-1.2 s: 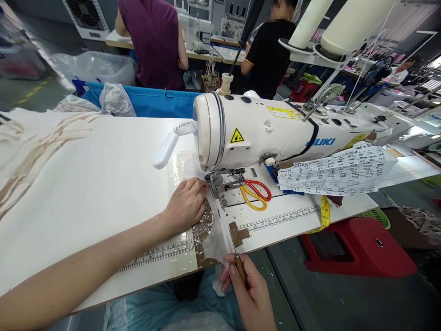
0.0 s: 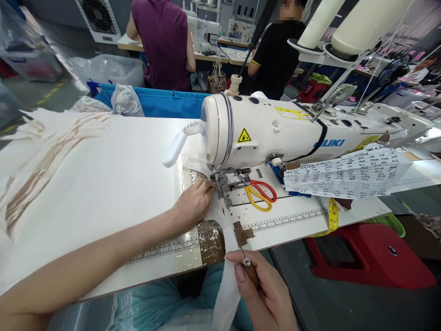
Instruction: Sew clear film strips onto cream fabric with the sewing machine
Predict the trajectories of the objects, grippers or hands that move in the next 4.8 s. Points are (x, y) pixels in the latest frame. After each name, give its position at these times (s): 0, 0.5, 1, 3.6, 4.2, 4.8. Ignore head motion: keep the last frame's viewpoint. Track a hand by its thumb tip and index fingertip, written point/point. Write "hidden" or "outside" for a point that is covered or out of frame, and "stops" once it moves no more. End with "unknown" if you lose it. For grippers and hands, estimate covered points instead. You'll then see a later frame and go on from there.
wooden-handled awl: (248, 267) (233, 228) (225, 206) (259, 266) (246, 259) (245, 242)
sheer cream fabric piece: (226, 234) (223, 222) (217, 202) (235, 244) (226, 245) (223, 237)
left hand: (209, 196)/(215, 190) (212, 184)/(210, 188) (211, 185)/(211, 187) (210, 203)/(218, 193) (208, 199)/(218, 189) (206, 195)/(216, 191)
right hand: (235, 265)/(225, 255) (230, 233)/(222, 221) (227, 210)/(221, 199) (252, 265)/(244, 260) (237, 262)/(227, 255) (236, 243)/(229, 237)

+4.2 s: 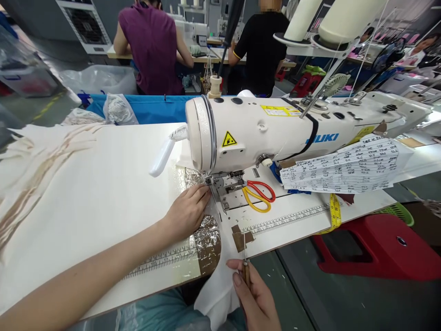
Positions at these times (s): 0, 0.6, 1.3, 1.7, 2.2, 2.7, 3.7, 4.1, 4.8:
wooden-handled awl: (246, 267) (243, 249) (231, 226) (225, 220) (210, 232) (221, 229) (221, 209) (218, 206) (219, 204)
sheer cream fabric piece: (224, 253) (220, 244) (215, 234) (209, 231) (203, 240) (209, 224) (205, 213) stops
left hand: (204, 205)/(213, 194) (201, 201)/(212, 195) (202, 201)/(211, 195) (202, 201)/(209, 193) (211, 206)/(207, 197) (204, 188)/(206, 191) (204, 186)/(207, 190) (207, 187)/(206, 191) (208, 188)/(207, 188)
right hand: (236, 271)/(226, 263) (234, 250)/(227, 243) (227, 228)/(220, 222) (223, 221)/(217, 217) (204, 232)/(196, 224) (218, 231)/(214, 218) (224, 214)/(218, 204) stops

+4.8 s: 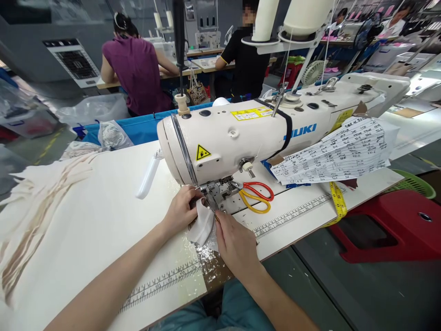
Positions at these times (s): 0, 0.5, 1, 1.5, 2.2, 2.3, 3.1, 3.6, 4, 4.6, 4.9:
wooden-handled awl: (216, 212) (216, 212) (229, 247) (230, 262) (225, 242) (226, 242) (217, 233) (214, 231) (226, 236) (245, 236) (247, 236)
sheer cream fabric piece: (203, 222) (203, 222) (208, 247) (215, 261) (216, 252) (217, 251) (209, 234) (200, 224) (205, 218) (190, 199) (190, 198)
left hand: (203, 199)/(203, 199) (199, 197)/(200, 201) (197, 208)/(209, 207) (205, 221)/(211, 207) (205, 223)/(211, 205) (206, 225)/(212, 207) (207, 226)/(213, 208) (193, 212)/(204, 200) (208, 224)/(211, 209) (210, 229)/(213, 212) (211, 230)/(213, 212)
right hand: (219, 221)/(214, 212) (221, 221)/(215, 213) (229, 249)/(222, 239) (238, 267)/(225, 257) (236, 249)/(226, 244) (235, 248)/(225, 243) (226, 240)/(217, 236) (220, 235)/(213, 231) (230, 242)/(223, 236) (243, 239)/(238, 236) (243, 239)/(240, 234)

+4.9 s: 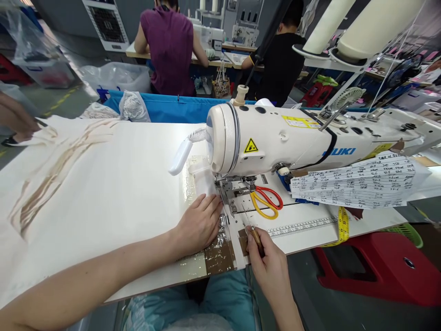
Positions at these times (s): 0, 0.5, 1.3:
wooden-handled awl: (254, 234) (253, 234) (219, 215)
left hand: (220, 221)/(223, 204) (221, 218)/(222, 200) (214, 207)/(219, 197)
right hand: (251, 236)/(246, 231) (251, 240)/(249, 224) (221, 222)/(216, 212)

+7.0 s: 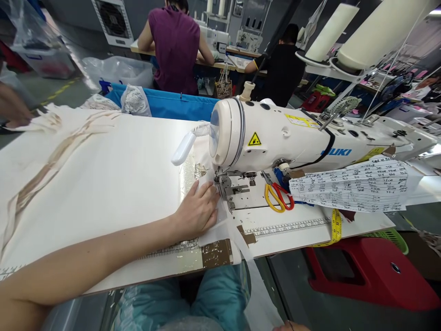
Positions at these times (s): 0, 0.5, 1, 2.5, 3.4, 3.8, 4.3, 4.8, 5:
wooden-handled awl: hidden hidden (266, 282) (242, 267) (238, 229) (237, 216) (229, 206) (227, 204) (227, 203)
sheer cream fabric piece: (234, 234) (235, 235) (231, 230) (223, 226) (221, 242) (225, 218) (219, 201) (217, 196) (215, 195)
left hand: (218, 209)/(219, 195) (218, 210)/(220, 196) (218, 207)/(219, 193) (215, 205)/(219, 192) (214, 189)/(216, 192) (214, 185)/(213, 189) (216, 186)/(212, 188) (215, 185)/(207, 190) (214, 186)/(210, 188)

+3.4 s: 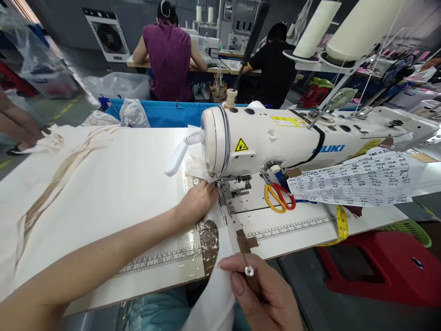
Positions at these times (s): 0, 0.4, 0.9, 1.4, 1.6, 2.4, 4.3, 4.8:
wooden-handled awl: (238, 234) (236, 220) (228, 211) (226, 208) (225, 208) (224, 207) hidden hidden
sheer cream fabric piece: (223, 248) (224, 223) (217, 206) (215, 201) (213, 200) (212, 200) (232, 246) (234, 247)
left hand: (212, 194)/(214, 197) (211, 190)/(211, 195) (213, 191)/(210, 193) (213, 190)/(205, 196) (212, 191)/(209, 193) (212, 189)/(209, 192) (208, 212)/(218, 201) (206, 205)/(217, 197)

